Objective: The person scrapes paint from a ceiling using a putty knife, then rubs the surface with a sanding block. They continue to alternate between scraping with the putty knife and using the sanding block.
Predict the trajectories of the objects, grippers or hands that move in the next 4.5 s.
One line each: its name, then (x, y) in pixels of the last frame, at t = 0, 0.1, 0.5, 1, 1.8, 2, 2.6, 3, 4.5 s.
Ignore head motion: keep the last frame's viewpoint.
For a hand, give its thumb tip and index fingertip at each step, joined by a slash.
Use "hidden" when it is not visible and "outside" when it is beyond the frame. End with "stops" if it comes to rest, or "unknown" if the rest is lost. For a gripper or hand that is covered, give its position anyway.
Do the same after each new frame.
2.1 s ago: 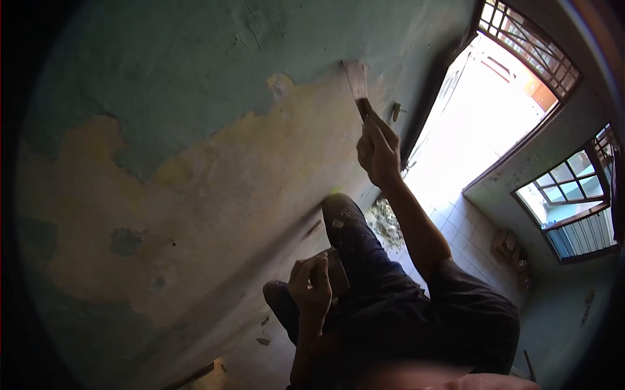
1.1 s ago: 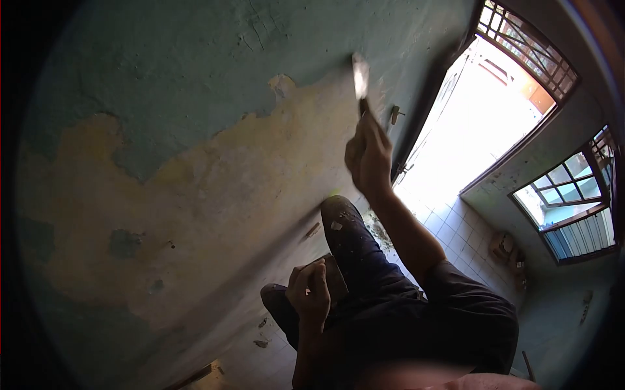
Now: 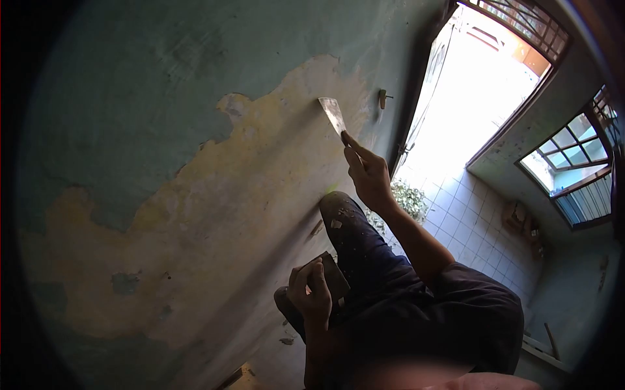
putty knife with handle: (341, 131) (344, 132) (348, 124) (352, 121) (349, 114) (347, 113) (332, 121) (330, 122) (333, 152)
left hand: (317, 265)/(317, 263) (322, 265)/(323, 262) (329, 261)/(329, 259) (332, 260)/(333, 258) (327, 261)/(327, 260) (329, 263)/(329, 263) (326, 269)/(325, 266) (326, 268)/(326, 267) (311, 269)/(311, 267)
right hand: (349, 152)/(347, 136) (349, 156)/(346, 141) (352, 137)/(351, 124) (355, 139)/(355, 128) (351, 141)/(349, 133) (347, 138)/(345, 129) (338, 133)/(339, 117) (332, 145)/(332, 127) (335, 176)/(335, 162)

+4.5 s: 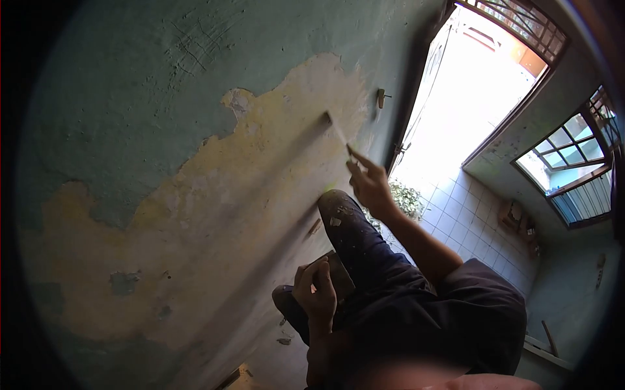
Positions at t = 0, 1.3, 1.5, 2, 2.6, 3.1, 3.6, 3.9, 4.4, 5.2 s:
putty knife with handle: (345, 141) (379, 102) (380, 100) (380, 102) (371, 97) (377, 88) (379, 95) (371, 98) (371, 93) (384, 83)
flat rectangular sanding block: (334, 276) (357, 268) (358, 267) (357, 266) (357, 268) (358, 267) (366, 257) (367, 257) (369, 256) (375, 262)
left hand: (324, 264)/(324, 262) (346, 255)/(346, 253) (347, 254)/(347, 251) (347, 253)/(347, 253) (348, 254)/(347, 251) (350, 252)/(349, 249) (360, 245)/(360, 243) (360, 243)/(359, 240) (363, 242)/(362, 239) (368, 249)/(368, 247)
right hand: (348, 165)/(347, 151) (382, 115)/(375, 110) (381, 111)/(375, 105) (382, 112)/(375, 107) (373, 115)/(368, 106) (376, 104)/(372, 98) (382, 107)/(378, 102) (379, 109)/(371, 106) (373, 108)/(370, 101) (386, 94)/(380, 89)

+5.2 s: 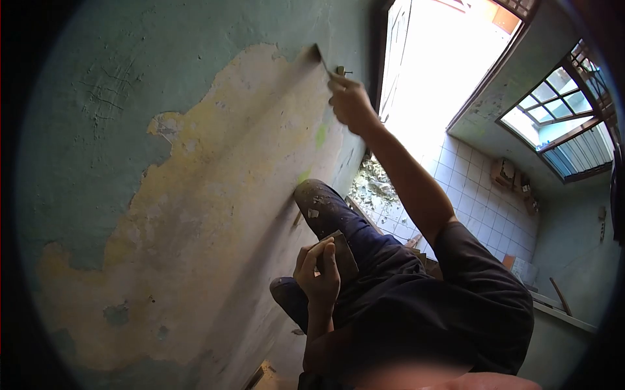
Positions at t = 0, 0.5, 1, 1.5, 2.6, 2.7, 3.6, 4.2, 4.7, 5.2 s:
putty knife with handle: (327, 71) (332, 87) (333, 84) (330, 86) (334, 79) (334, 79) (340, 81) (335, 85) (336, 77) (337, 77)
flat rectangular sanding block: (338, 255) (339, 255) (329, 223) (298, 145) (291, 122) (292, 120) (293, 115) stops
left hand: (329, 244)/(329, 242) (331, 242)/(330, 239) (326, 211)/(321, 205) (305, 142)/(301, 133) (299, 122)/(290, 110) stops
right hand: (329, 83)/(325, 77) (332, 101)/(328, 97) (332, 91)/(326, 89) (331, 97)/(325, 95) (331, 91)/(324, 91) (336, 86)/(326, 88) (341, 90)/(335, 89) (335, 92)/(332, 99) (336, 84)/(329, 82) (339, 91)/(332, 89)

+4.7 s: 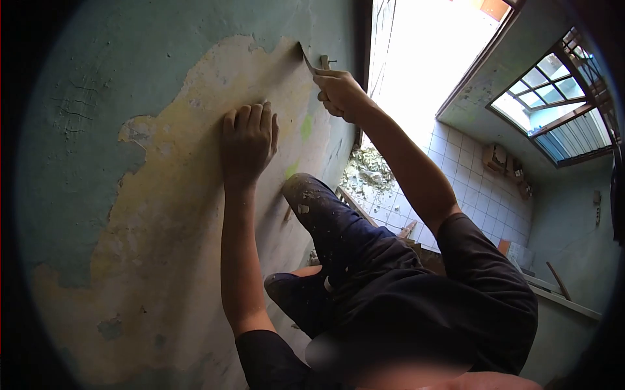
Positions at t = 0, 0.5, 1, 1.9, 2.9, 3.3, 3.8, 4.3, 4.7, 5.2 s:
putty knife with handle: (311, 69) (312, 70) (321, 71) (321, 82) (313, 93) (318, 85) (336, 118) (331, 185) (323, 201) (346, 178)
flat rectangular sanding block: (268, 111) (267, 114) (267, 115) (267, 115) (269, 114) (269, 115) (270, 117) (272, 211) (274, 278) (255, 268)
left hand: (274, 117)/(266, 105) (276, 121)/(266, 108) (276, 123)/(267, 110) (275, 122)/(268, 110) (277, 123)/(269, 111) (277, 123)/(268, 112) (277, 123)/(270, 112) (271, 206)/(266, 196) (264, 271)/(260, 265) (245, 254)/(242, 249)
right hand: (311, 77)/(305, 76) (313, 85)/(307, 83) (322, 80)/(320, 86) (321, 96)/(321, 100) (320, 98)/(317, 102) (322, 96)/(319, 98) (329, 130)/(325, 131) (337, 200)/(334, 189) (328, 212)/(327, 200) (352, 193)/(354, 181)

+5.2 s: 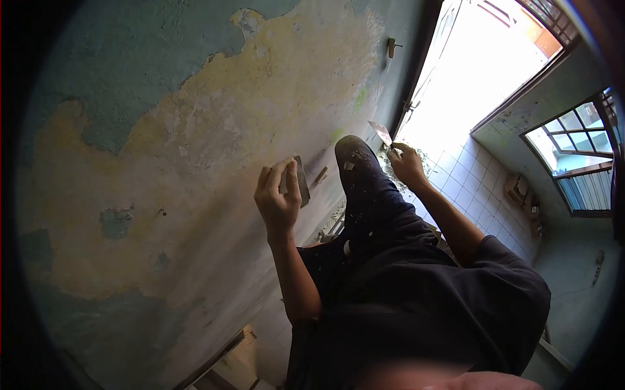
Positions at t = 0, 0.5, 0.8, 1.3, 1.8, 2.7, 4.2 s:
putty knife with handle: (388, 140) (361, 158) (339, 160) (336, 157) (337, 156) (341, 152) (340, 150)
flat rectangular sanding block: (296, 182) (291, 177) (301, 167) (335, 112) (331, 101) stops
left hand: (291, 166)/(290, 163) (285, 162)/(282, 157) (296, 150)/(294, 146) (337, 109)/(339, 100) (327, 108)/(333, 95) stops
right hand: (390, 154)/(393, 146) (363, 172)/(368, 167) (341, 170)/(340, 170) (340, 167)/(333, 172) (337, 169)/(336, 173) (341, 162)/(340, 168) (339, 156)/(342, 166)

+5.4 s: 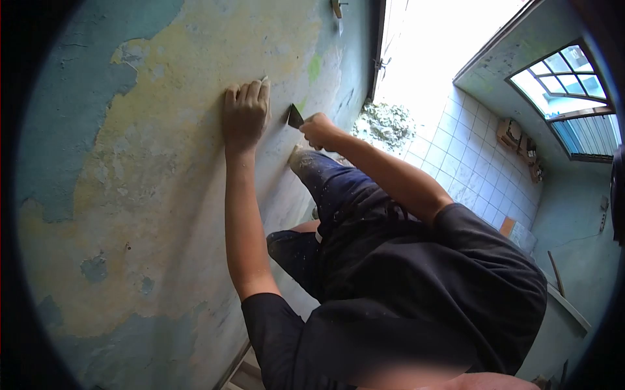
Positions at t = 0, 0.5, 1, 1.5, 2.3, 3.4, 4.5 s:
right hand: (302, 129)/(305, 134) (310, 127)/(312, 134) (308, 124)/(314, 132) (308, 122)/(315, 127) (309, 123)/(317, 129) stops

